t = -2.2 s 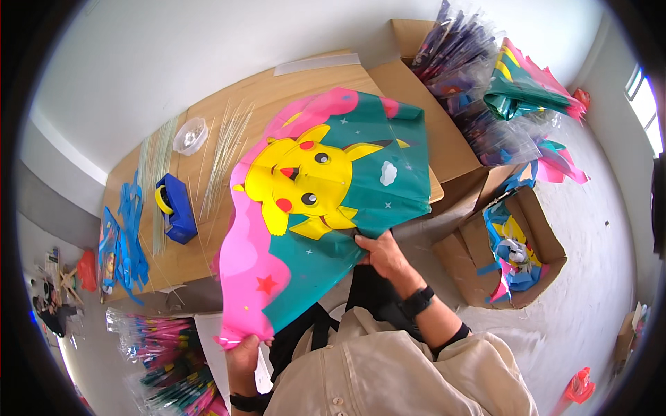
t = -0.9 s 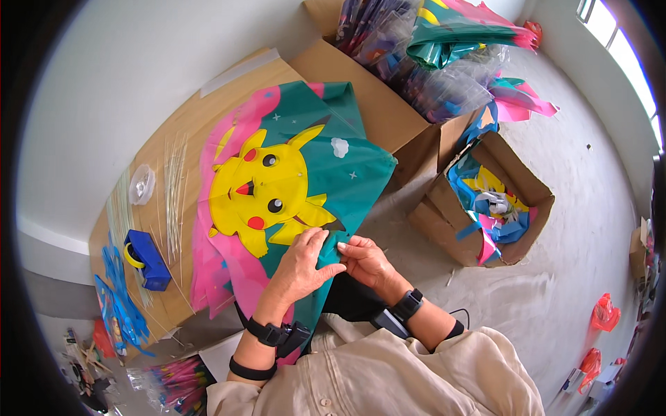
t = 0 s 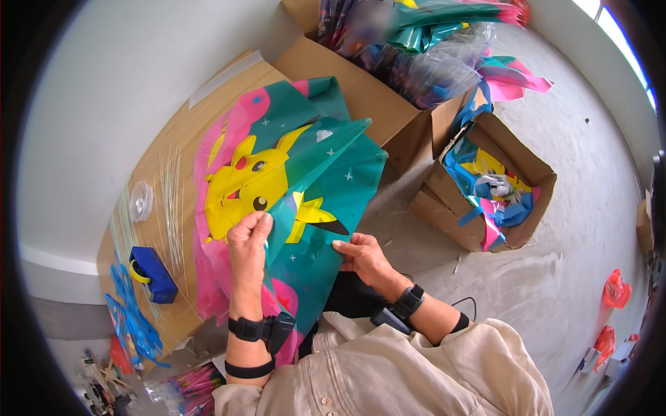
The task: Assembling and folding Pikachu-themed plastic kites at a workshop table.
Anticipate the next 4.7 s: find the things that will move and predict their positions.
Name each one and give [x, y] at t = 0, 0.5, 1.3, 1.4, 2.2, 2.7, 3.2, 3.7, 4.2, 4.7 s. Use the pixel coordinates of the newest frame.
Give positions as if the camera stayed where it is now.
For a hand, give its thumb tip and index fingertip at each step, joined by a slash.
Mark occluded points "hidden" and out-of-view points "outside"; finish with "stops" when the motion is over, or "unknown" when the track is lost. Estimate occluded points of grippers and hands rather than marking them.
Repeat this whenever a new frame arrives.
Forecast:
teal and pink Pikachu kite: [281, 192] [271, 190] [266, 187] [266, 187] [265, 185] [265, 180] [208, 146] [130, 122] [88, 154] [219, 182]
teal and pink Pikachu kite: hidden hidden hidden hidden hidden hidden [274, 191] [257, 183] [239, 204] [284, 211]
left hand: [270, 217]/[273, 220] [314, 254]/[299, 229] [278, 222]/[275, 233] [280, 224]/[277, 232] [265, 217]/[268, 207] [252, 220]/[267, 207] [129, 123]/[147, 100] unknown
right hand: [335, 241]/[333, 241] [306, 222]/[307, 230] [287, 231]/[287, 236] [284, 232]/[285, 237] [301, 246]/[298, 248] [298, 244]/[303, 252] [318, 245]/[318, 251] [333, 231]/[356, 237] [233, 87]/[251, 30] [311, 42]/[315, 44]

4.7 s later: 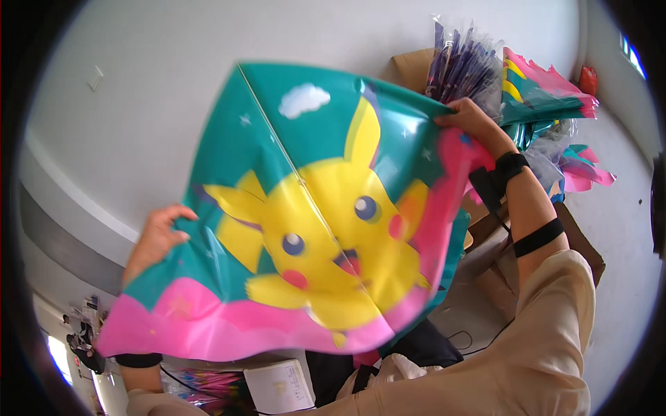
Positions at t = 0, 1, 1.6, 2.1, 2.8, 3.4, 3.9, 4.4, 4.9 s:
teal and pink Pikachu kite: [323, 224] [309, 253] [323, 245] [325, 242] [274, 217] stops
teal and pink Pikachu kite: [385, 268] [413, 280] [465, 246] [457, 197] [359, 266] [328, 295] [331, 290] [324, 284] [325, 286]
teal and pink Pikachu kite: hidden hidden hidden hidden [323, 214] [310, 226] [301, 231] [307, 233] [307, 233]
left hand: [183, 242]/[193, 222] [222, 234]/[228, 219] [228, 245]/[234, 232] [228, 283]/[229, 276] [308, 292]/[278, 273] [260, 285]/[258, 279] [259, 276]/[257, 272] [292, 305]/[300, 306] [303, 310]/[304, 315]
right hand: [437, 120]/[439, 122] [467, 222]/[471, 229] [580, 180]/[597, 153] [591, 99]/[597, 59] [234, 283]/[238, 275] [342, 279]/[343, 262] [322, 339]/[329, 330] [316, 320]/[333, 317] [325, 319]/[323, 321]

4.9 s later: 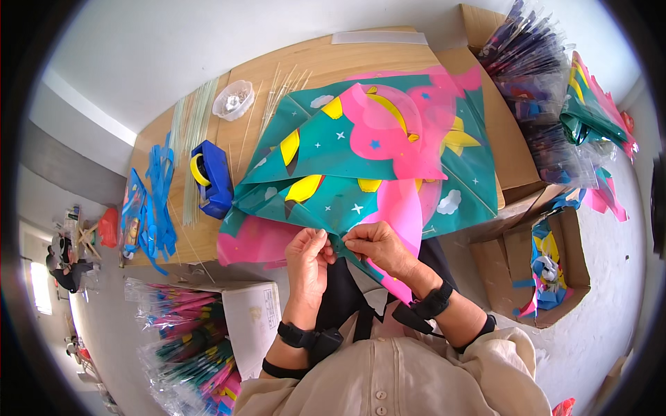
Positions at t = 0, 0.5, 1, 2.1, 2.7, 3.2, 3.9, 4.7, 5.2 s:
teal and pink Pikachu kite: [343, 206] [342, 207] [345, 208] [352, 219] [351, 240] [338, 214] [335, 220] [353, 236] [350, 228]
left hand: [324, 229]/[324, 236] [325, 233]/[325, 238] [342, 239]/[334, 220] [326, 259]/[352, 260] [329, 256]/[330, 247] [292, 251]/[297, 258] [312, 251]/[319, 259] [351, 295]/[348, 293] [263, 215]/[263, 205]
right hand: [346, 245]/[342, 247] [346, 237]/[345, 242] [373, 232]/[371, 233] [397, 281]/[393, 278] [384, 281]/[389, 268] [359, 261]/[357, 254] [342, 272]/[354, 256] [432, 250]/[444, 254] [367, 242]/[367, 231]

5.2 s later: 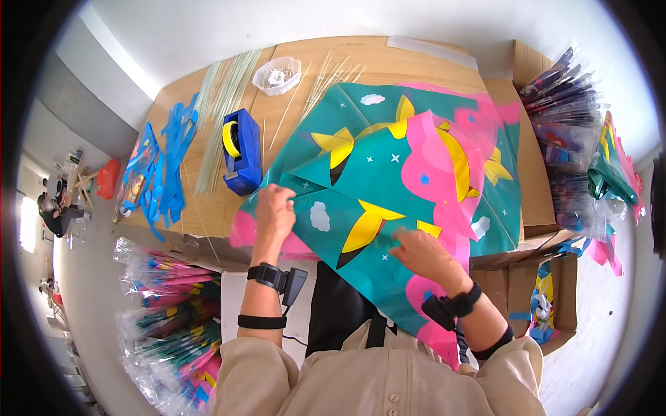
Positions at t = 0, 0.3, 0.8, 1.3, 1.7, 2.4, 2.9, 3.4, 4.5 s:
teal and pink Pikachu kite: [380, 234] [375, 228] [364, 224] [367, 222] [374, 212] [370, 209] [371, 204] [408, 165] [616, 170]
teal and pink Pikachu kite: [401, 164] [389, 155] [388, 157] [389, 149] [393, 129] [378, 127] [378, 127] hidden [410, 187]
left hand: [288, 203]/[291, 192] [309, 188]/[315, 159] [301, 188]/[300, 166] [296, 210]/[290, 186] [296, 212]/[290, 188] [265, 208]/[261, 192] [271, 193]/[275, 191] [283, 198]/[285, 202] [302, 185]/[285, 152]
right hand: [396, 251]/[398, 240] [394, 243]/[397, 234] [361, 191]/[359, 189] [352, 193]/[351, 189] [370, 137]/[369, 135] [364, 181]/[361, 180] [374, 159]/[369, 157] [443, 104]/[440, 102] [599, 209]/[600, 203]

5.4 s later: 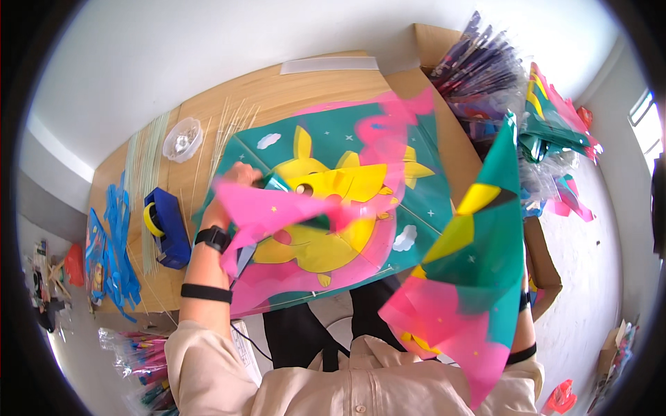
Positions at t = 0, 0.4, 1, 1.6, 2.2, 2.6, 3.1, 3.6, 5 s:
teal and pink Pikachu kite: [468, 265] [447, 237] [373, 236] [347, 256] [287, 296] [256, 317] [237, 271] [258, 241] [280, 346]
teal and pink Pikachu kite: [328, 198] [337, 214] [337, 214] [337, 214] [337, 214] [326, 200] [393, 192] [508, 127] [237, 290]
left hand: [255, 185]/[251, 186] [292, 304]/[314, 231] [390, 248]/[381, 241] [245, 251]/[245, 242] [135, 314]/[138, 310] [103, 367]/[107, 350] [58, 237]/[61, 211] [138, 269]/[141, 256] [177, 322]/[196, 284]
right hand: [504, 234]/[500, 226] [479, 188]/[468, 186] [385, 264]/[389, 211] [460, 236]/[463, 238] [452, 222]/[453, 226] [361, 184]/[363, 162] [424, 137]/[426, 139] [571, 138]/[567, 142] [344, 269]/[345, 229]

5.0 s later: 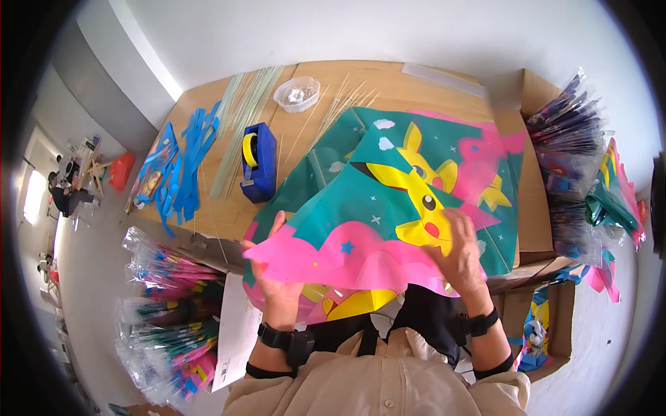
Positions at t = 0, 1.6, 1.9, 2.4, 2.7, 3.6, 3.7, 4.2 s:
teal and pink Pikachu kite: [385, 213] [343, 235] [316, 255] [328, 251] [333, 254] stops
left hand: [245, 244]/[281, 217] [183, 259]/[182, 248] [180, 257]/[182, 256] [182, 251]/[184, 251] [205, 261]/[206, 262] [220, 267]/[218, 265] [222, 269]/[219, 268] [226, 274]/[225, 273]
right hand: [425, 253]/[441, 217] [513, 165]/[509, 167] [475, 217]/[478, 223] [479, 212]/[485, 213] [486, 213]/[492, 215] [434, 213]/[437, 186] stops

